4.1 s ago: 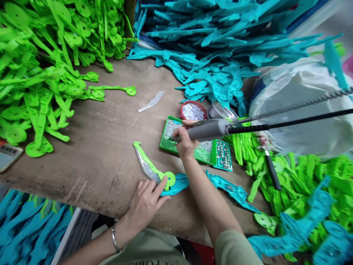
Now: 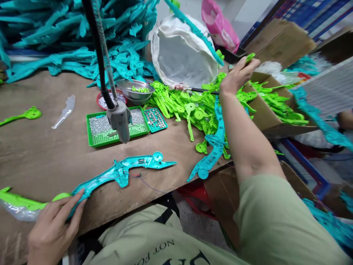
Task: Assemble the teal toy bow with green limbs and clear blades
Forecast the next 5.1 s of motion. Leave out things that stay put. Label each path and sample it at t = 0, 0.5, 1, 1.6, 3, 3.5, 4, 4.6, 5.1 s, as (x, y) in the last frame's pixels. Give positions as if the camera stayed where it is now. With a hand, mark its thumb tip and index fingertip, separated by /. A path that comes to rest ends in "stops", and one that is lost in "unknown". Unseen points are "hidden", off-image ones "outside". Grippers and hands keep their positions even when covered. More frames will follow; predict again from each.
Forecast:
teal toy bow body: (121, 171) (121, 170) (114, 174) (106, 177) (102, 177) (95, 176) (87, 176) stops
green bow limb with round hub: (249, 58) (184, 130) (179, 142) (159, 154) (147, 154) stops
thin red and blue wire: hidden hidden hidden hidden hidden hidden hidden (122, 158) (125, 147)
left hand: (82, 201)/(83, 187) (115, 186)/(113, 168) (117, 187)/(111, 165) (110, 191)/(103, 167) (106, 191)/(98, 166) (101, 191)/(93, 165) (87, 195)/(78, 181) (142, 182)/(143, 180) (152, 171)/(151, 175)
right hand: (250, 56)/(239, 56) (184, 120)/(182, 120) (182, 122)/(183, 132) (163, 141)/(162, 145) (165, 203)/(155, 198) (137, 202)/(131, 202) unknown

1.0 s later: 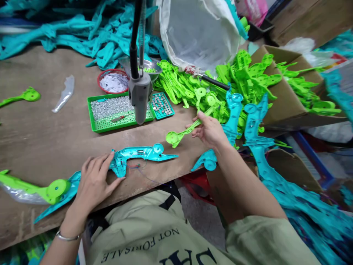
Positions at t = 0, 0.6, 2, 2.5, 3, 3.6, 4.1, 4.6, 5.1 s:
teal toy bow body: (119, 161) (111, 164) (107, 163) (101, 163) (92, 162) stops
green bow limb with round hub: (188, 130) (165, 143) (152, 142) stops
thin red and blue wire: hidden hidden hidden hidden hidden (127, 145) (130, 134) (129, 130) (129, 131)
left hand: (122, 173)/(115, 152) (115, 177)/(108, 153) (112, 177)/(103, 153) (107, 177)/(97, 152) (93, 180)/(83, 166) (147, 170)/(148, 167) (157, 160)/(157, 163) (158, 152)/(157, 153) (155, 148)/(153, 150)
right hand: (192, 108)/(192, 120) (169, 129)/(169, 133) (169, 190)/(159, 185) (142, 187)/(136, 187) unknown

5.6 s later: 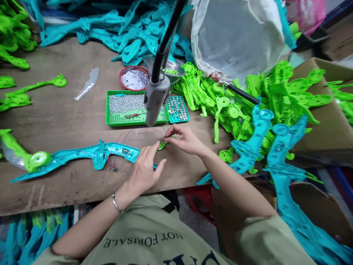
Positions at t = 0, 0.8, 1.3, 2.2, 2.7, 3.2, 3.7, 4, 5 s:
teal toy bow body: (100, 153) (96, 159) stops
green bow limb with round hub: (162, 145) (156, 162) (154, 163) (155, 163) (158, 161) (159, 159) (160, 161) (160, 161) (164, 157)
thin red and blue wire: (141, 129) (138, 138) (136, 137) (134, 139) (133, 139) (133, 138) (136, 139) stops
left hand: (165, 159)/(159, 142) (147, 182)/(133, 162) (149, 188)/(143, 177) (155, 186)/(149, 171) (163, 181)/(160, 166) (162, 180)/(160, 164) (162, 181)/(161, 164) (162, 180)/(161, 162) (163, 191)/(162, 164)
right hand: (163, 140)/(166, 138) (161, 154)/(163, 150) (159, 155)/(161, 152) (157, 159)/(159, 155) (157, 160)/(156, 157) (158, 157)/(157, 159) (166, 160)/(162, 161) (166, 159)/(163, 161) (173, 156)/(173, 154)

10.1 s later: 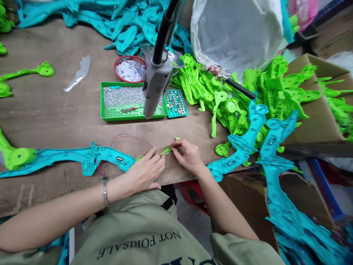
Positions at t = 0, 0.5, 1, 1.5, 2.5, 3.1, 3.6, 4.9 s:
thin red and blue wire: (131, 135) (132, 135) (132, 135) (131, 135) (120, 135) (115, 149) (111, 158) (109, 162)
left hand: (160, 188)/(163, 163) (160, 188)/(163, 163) (159, 188)/(163, 163) (160, 189)/(161, 164) (155, 155)/(153, 157) (150, 167)/(150, 165) (147, 163)/(147, 167) (139, 170)/(143, 166)
right hand: (173, 147)/(172, 147) (174, 149)/(171, 149) (174, 150)/(171, 148) (177, 152)/(173, 145) (161, 157)/(157, 155) (162, 161)/(153, 159) (161, 160)/(154, 161) (153, 162)/(144, 162)

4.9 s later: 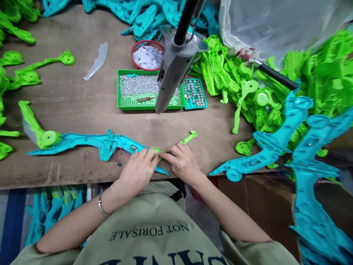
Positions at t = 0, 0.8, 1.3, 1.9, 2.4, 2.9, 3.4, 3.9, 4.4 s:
green bow limb with round hub: (178, 145) (175, 146) (175, 145) (175, 145) (175, 145) (171, 144) (165, 146) (167, 146) (154, 149)
green tray of screws: (150, 90) (150, 90) (150, 90) (150, 90) (150, 90) (150, 90) (150, 90) (141, 84) (145, 84)
thin red and blue wire: (124, 150) hidden hidden hidden hidden hidden hidden (117, 128) (117, 128)
left hand: (152, 160)/(156, 157) (143, 149)/(143, 156) (140, 150)/(140, 155) (135, 143)/(136, 146) unknown
right hand: (167, 154)/(157, 154) (166, 155)/(158, 155) (158, 161)/(151, 159) (152, 160)/(143, 152) (152, 161)/(142, 153) (145, 160)/(138, 151) (138, 159)/(131, 150) (140, 157)/(133, 150) (162, 139)/(152, 134)

